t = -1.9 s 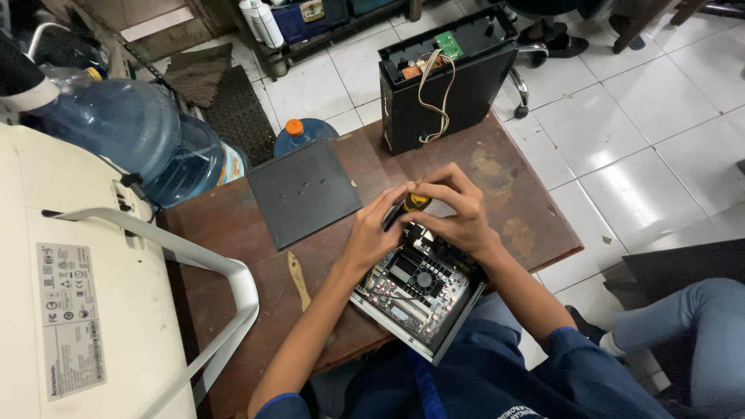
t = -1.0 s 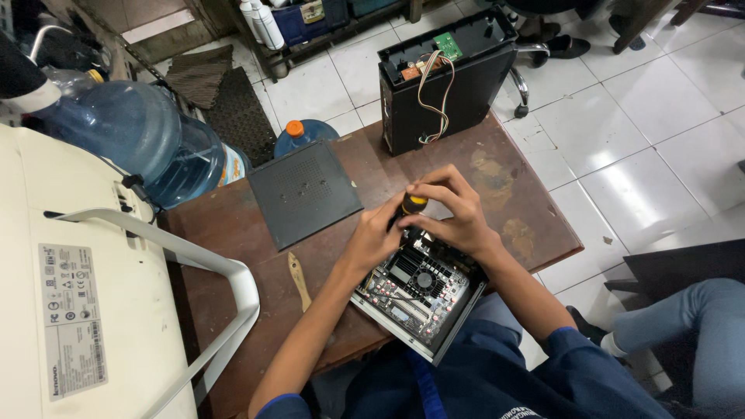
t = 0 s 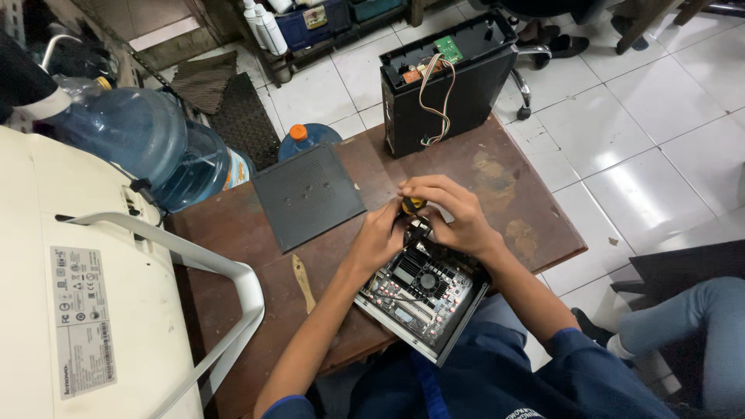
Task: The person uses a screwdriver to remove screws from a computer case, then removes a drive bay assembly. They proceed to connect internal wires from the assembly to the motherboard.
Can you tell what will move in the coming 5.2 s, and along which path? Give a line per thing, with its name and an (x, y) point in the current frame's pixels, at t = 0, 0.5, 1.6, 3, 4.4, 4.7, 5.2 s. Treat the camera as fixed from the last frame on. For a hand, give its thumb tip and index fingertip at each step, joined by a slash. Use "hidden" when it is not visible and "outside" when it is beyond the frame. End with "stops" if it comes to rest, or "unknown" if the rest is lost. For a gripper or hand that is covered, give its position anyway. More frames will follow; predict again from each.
right hand: (414, 205)/(403, 190) (406, 219)/(412, 186) (407, 212)/(412, 190) (424, 204)/(405, 187) (412, 208)/(405, 191) stops

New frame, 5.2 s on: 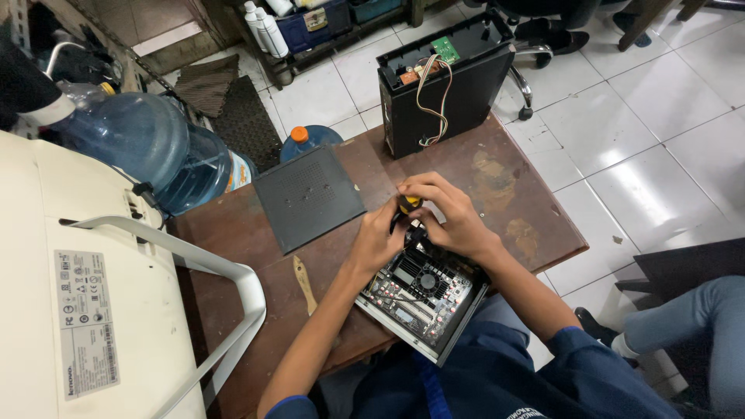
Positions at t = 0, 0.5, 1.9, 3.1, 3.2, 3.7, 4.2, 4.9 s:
yellow and black screwdriver: (410, 204) (413, 201) (415, 201) (419, 201) (418, 201) (421, 202) (415, 202) (423, 195)
right hand: (407, 208)/(402, 190) (405, 212)/(413, 187) (408, 204)/(404, 188) (414, 208)/(415, 185) (409, 210)/(414, 187) (409, 211)/(421, 188) (412, 209)/(413, 186) (409, 203)/(427, 185)

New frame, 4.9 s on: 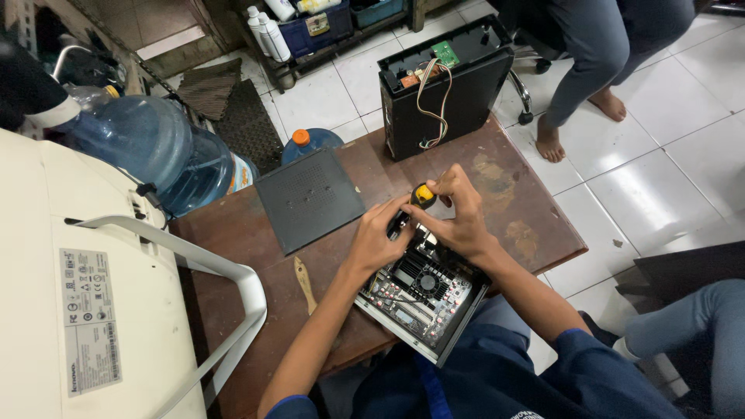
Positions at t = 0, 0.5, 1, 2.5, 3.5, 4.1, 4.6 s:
yellow and black screwdriver: (424, 197) (413, 203) (412, 198) (412, 194) (432, 199) (562, 223) (552, 222)
left hand: (412, 223)/(417, 197) (403, 217)/(415, 200) (411, 213)/(414, 199) (417, 211)/(415, 198) (409, 211)/(418, 190) (384, 238)/(403, 226) (390, 247)/(384, 257)
right hand: (410, 204)/(428, 187) (407, 209)/(402, 190) (402, 213)/(410, 181) (404, 201)/(396, 174) (440, 204)/(426, 180) (619, 227)/(631, 206) (596, 227)/(613, 210)

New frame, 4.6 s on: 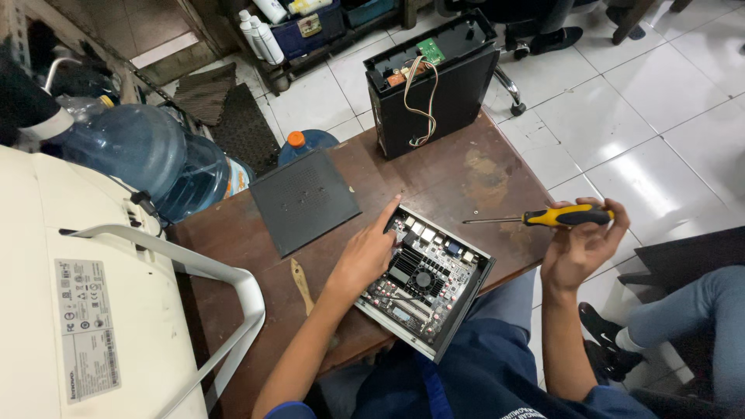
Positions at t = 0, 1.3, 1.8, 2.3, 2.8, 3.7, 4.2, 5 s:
yellow and black screwdriver: (545, 216) (562, 225) (499, 261) (495, 256) (495, 257) (493, 256) (499, 246) (508, 259)
open computer case with motherboard: (421, 283) (422, 282) (422, 273) (417, 256) stops
left hand: (386, 247)/(380, 257) (364, 292)/(343, 270) (361, 260)/(341, 236) (344, 244)/(350, 218) (343, 247)/(351, 220) (361, 239)/(357, 216) (389, 241)/(381, 223) (364, 220)/(366, 219)
right hand: (589, 220)/(605, 203) (539, 221)/(562, 205) (473, 266)/(481, 254) (471, 256)/(478, 257) (465, 254)/(483, 262) (466, 257)/(481, 257) (475, 255)/(483, 237) (476, 266)/(482, 247)

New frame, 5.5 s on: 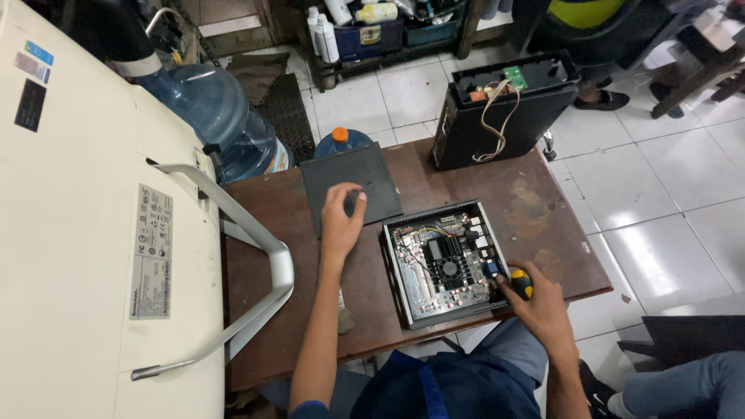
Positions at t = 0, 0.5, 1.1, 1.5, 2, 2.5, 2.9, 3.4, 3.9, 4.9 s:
yellow and black screwdriver: (520, 285) (514, 296) (518, 295) (515, 294) (513, 291) (514, 291) (510, 289) (522, 264) (542, 197) (504, 209)
black panel with circuit boards and wires: (512, 79) (512, 79) (512, 79) (512, 79) (512, 81) (489, 66) (413, 81) (349, 235) (338, 254) (317, 272)
left hand: (361, 195)/(362, 190) (417, 215)/(417, 209) (413, 208)/(415, 207) (414, 181)/(418, 177) (485, 85)/(458, 66) (455, 77)/(446, 63) (375, 119)/(358, 100) (345, 279)/(329, 276) (347, 299)/(334, 304) (329, 324)/(313, 334)
right hand: (500, 281)/(504, 268) (491, 289)/(499, 267) (494, 286)/(498, 270) (492, 285)/(497, 267) (496, 284)/(495, 272) (497, 284)/(496, 273) (494, 286)/(494, 266) (522, 265)/(534, 230) (532, 200)/(538, 175) (506, 193)/(505, 181)

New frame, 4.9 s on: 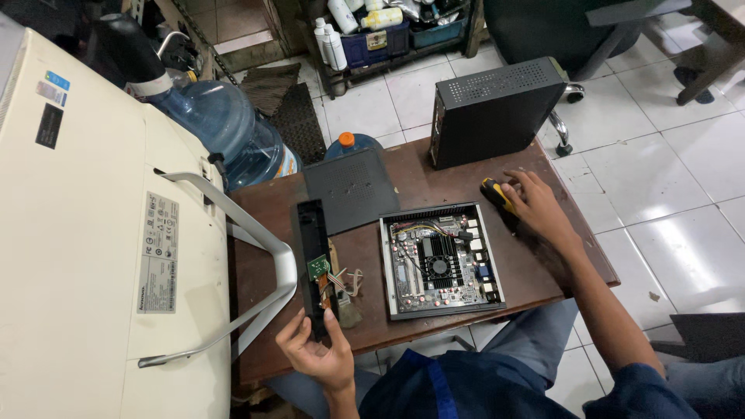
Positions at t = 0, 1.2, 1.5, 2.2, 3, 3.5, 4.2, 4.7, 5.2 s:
black panel with circuit boards and wires: (315, 267) (342, 257) (344, 259) (346, 260) (322, 265) (319, 266) (316, 268) (333, 270) (324, 270)
left hand: (327, 316)/(311, 325) (344, 294)/(336, 301) (347, 292)/(337, 298) (350, 294)/(344, 299) (329, 305)/(319, 312) (329, 306)/(319, 318) (328, 311)/(314, 324) (338, 304)/(334, 310) (331, 303)/(325, 300)
right hand: (503, 185)/(503, 174) (372, 312)/(363, 270) (382, 297)/(368, 274) (375, 305)/(370, 286) (374, 280)/(370, 261) (393, 267)/(384, 253) (375, 266)/(358, 248) (383, 251)/(348, 240) (357, 259)/(347, 247)

